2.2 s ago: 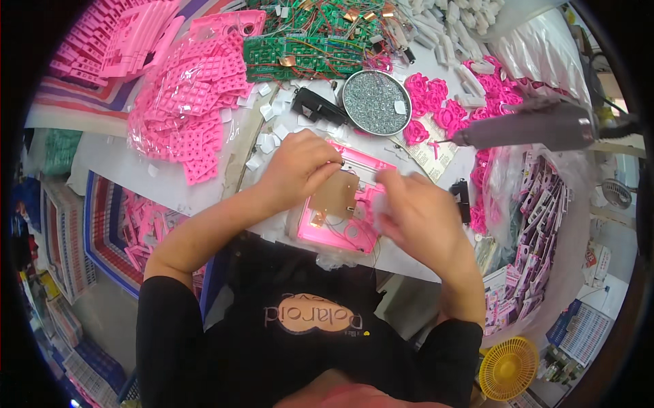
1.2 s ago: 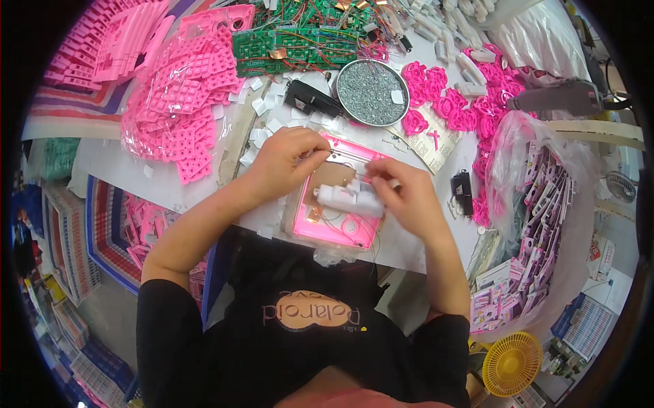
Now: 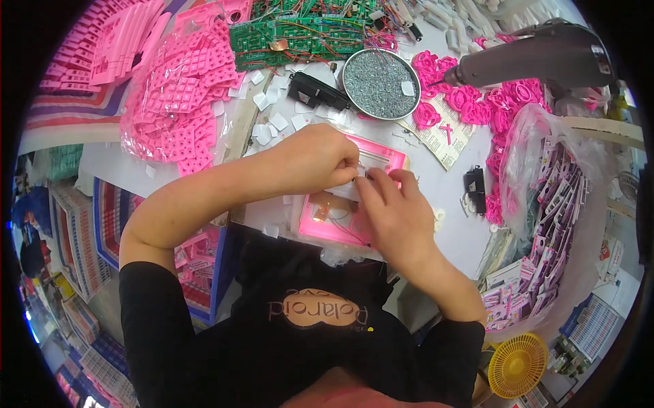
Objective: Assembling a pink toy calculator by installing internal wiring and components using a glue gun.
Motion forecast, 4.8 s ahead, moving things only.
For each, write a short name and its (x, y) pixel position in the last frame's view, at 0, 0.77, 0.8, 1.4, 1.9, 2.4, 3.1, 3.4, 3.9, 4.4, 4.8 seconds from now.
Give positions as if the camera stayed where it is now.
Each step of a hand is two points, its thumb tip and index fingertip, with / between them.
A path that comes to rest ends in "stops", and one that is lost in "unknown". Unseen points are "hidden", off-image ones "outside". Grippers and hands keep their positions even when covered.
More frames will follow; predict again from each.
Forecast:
gray electric screwdriver: (531, 59) (531, 59) (570, 108) (514, 67) (528, 181) (499, 264) (479, 217) (471, 220) (472, 184) (547, 72) (547, 72)
white plastic motor housing: (347, 190) (356, 185) (356, 185) (356, 185) (356, 185) (363, 187) (360, 189) (357, 187) (362, 187) (365, 161) (367, 157)
left hand: (350, 175)/(345, 169) (368, 94)/(364, 92) (368, 96)/(365, 93) (382, 99)/(380, 95) (371, 191)/(355, 176) (358, 229)/(348, 219) (339, 204)/(344, 175) (341, 202)/(346, 174) (340, 196)/(346, 170) (336, 191)/(334, 141) (341, 198)/(348, 156)
right hand: (370, 208)/(364, 182) (572, 129)/(584, 117) (563, 119)/(576, 108) (454, 71)/(463, 48) (484, 183)/(500, 128) (441, 284)/(470, 234) (390, 197)/(421, 163) (371, 197)/(400, 168) (366, 208)/(382, 132) (381, 155)/(380, 148) (383, 170)/(380, 144)

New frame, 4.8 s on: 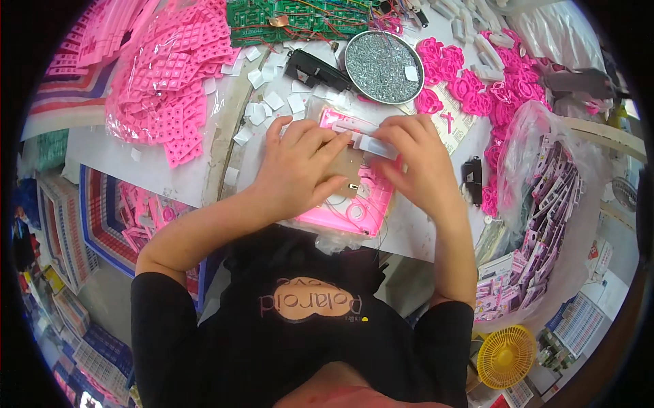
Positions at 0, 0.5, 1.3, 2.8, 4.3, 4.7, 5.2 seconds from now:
gray electric screwdriver: (577, 84) (577, 84) (518, 83) (487, 146) (566, 97) stops
dark pink plastic knob: (428, 101) (428, 101) (428, 101) (428, 101) (428, 101) (380, 182) (368, 190)
left hand: (337, 182)/(347, 139) (334, 177)/(347, 139) (383, 71)/(379, 63) (371, 156)/(369, 136) (363, 165)/(366, 145) (343, 200)/(355, 173) (335, 226)/(352, 194)
right hand: (382, 156)/(382, 128) (375, 156)/(377, 134) (479, 77)/(468, 40) (416, 120)/(430, 110) (452, 119)/(463, 121) (398, 169)/(405, 170) (376, 180)/(381, 176)

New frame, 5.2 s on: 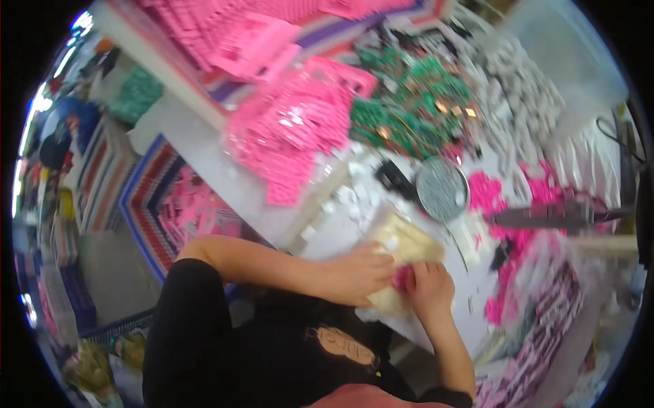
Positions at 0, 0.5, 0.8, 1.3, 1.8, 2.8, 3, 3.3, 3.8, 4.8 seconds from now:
pink plastic front panel: hidden (260, 49) (291, 83) (369, 183) (385, 210) (416, 254) (413, 258) (405, 259) (399, 260) (391, 234)
printed cartoon faceplate: hidden hidden hidden hidden (539, 297) (380, 231) (392, 252) (392, 260) (388, 264) (380, 238)
left hand: (367, 300)/(388, 280) (258, 43)/(249, 27) (251, 56)/(257, 39) (337, 164)/(347, 124) (347, 234)/(358, 211) (394, 244)/(377, 157) (386, 255)/(395, 180) (394, 268)/(395, 192) (388, 255)/(383, 187) (357, 182)/(366, 171)
right hand: (409, 274)/(414, 271) (411, 287)/(417, 275) (441, 296)/(450, 283) (558, 305)/(562, 308) (524, 323)/(532, 310) (422, 256)/(416, 241) (410, 270)/(413, 246) (403, 273)/(410, 240) (398, 288)/(399, 247) (381, 304)/(398, 268)

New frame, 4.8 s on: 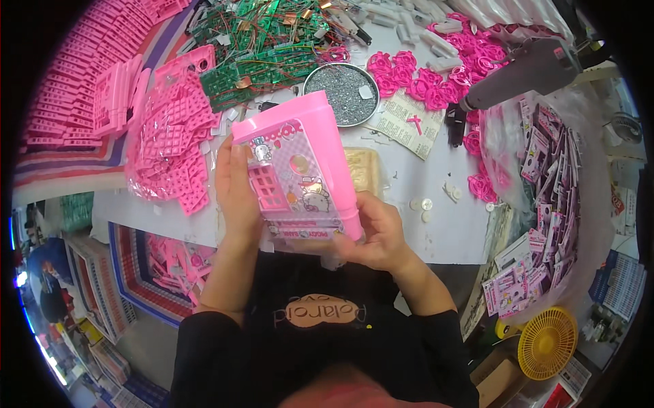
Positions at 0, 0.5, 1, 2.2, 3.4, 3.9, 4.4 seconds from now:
pink plastic front panel: (298, 171) (310, 175) (327, 169) (328, 192) stops
printed cartoon faceplate: (289, 182) (302, 187) (322, 183) hidden hidden hidden hidden
left hand: (233, 145)/(244, 127) (235, 131)/(265, 134) (261, 168)/(285, 171) (288, 220)/(305, 207) (317, 237)/(329, 218) (329, 223)/(340, 211) (347, 223)/(340, 227)
right hand: (333, 246)/(327, 201) (334, 232)/(335, 196) (348, 228)/(350, 187) (363, 217)/(357, 172) (407, 189)/(416, 164) (443, 165)/(444, 160) (356, 223)/(357, 214)

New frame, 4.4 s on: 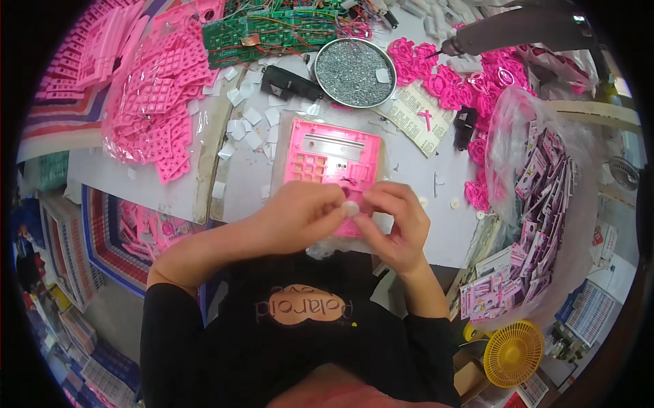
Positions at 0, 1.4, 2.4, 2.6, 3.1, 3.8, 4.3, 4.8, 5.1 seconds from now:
gray electric screwdriver: (521, 32) (521, 32) (467, 229) (453, 233) (396, 246) (483, 173) (560, 28) stops
small white plastic disc: (350, 209) hidden hidden hidden hidden (335, 197) (335, 197) hidden hidden
pink button keypad: hidden hidden hidden hidden hidden hidden (259, 159) (296, 188) (298, 173)
left hand: (344, 213)/(335, 216) (355, 84)/(351, 78) (340, 209)/(342, 205) (345, 208)/(341, 197) (329, 213)/(331, 207) (211, 72)/(210, 67) (241, 133)/(254, 131) (273, 196)/(276, 186) (260, 174)/(263, 164)
right hand: (355, 215)/(359, 206) (352, 189)/(356, 173) (414, 244)/(429, 201) (388, 231)/(408, 198) (340, 215)/(355, 203) (440, 165)/(451, 124) (314, 203)/(306, 184) (314, 182)/(311, 170) (315, 166)/(315, 148)

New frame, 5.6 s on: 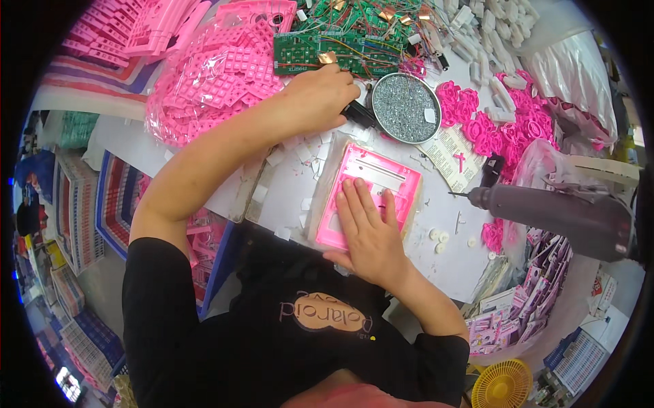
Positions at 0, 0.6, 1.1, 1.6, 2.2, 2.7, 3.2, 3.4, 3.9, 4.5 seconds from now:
brown-backed circuit board with wires: (301, 53) (320, 38) (320, 37) (320, 36) (305, 2) (373, 162) (320, 174) (318, 187) (313, 183) (351, 295)
left hand: (343, 111)/(351, 93) (316, 33)/(289, 25) (330, 16)/outside (314, 38)/(289, 33) (310, 15)/(296, 11) (333, 172)/(332, 129) (310, 188)/(329, 169) (309, 201)/(324, 186) (310, 193)/(331, 170) (336, 301)/(357, 293)
right hand: (328, 255)/(344, 194) (331, 251)/(343, 194) (330, 251)/(343, 196) (331, 250)/(341, 198) (333, 251)/(340, 203) (386, 157)/(383, 149) (380, 172)/(372, 177) (359, 169)/(342, 178) (366, 171)/(354, 162) (420, 310)/(436, 265)

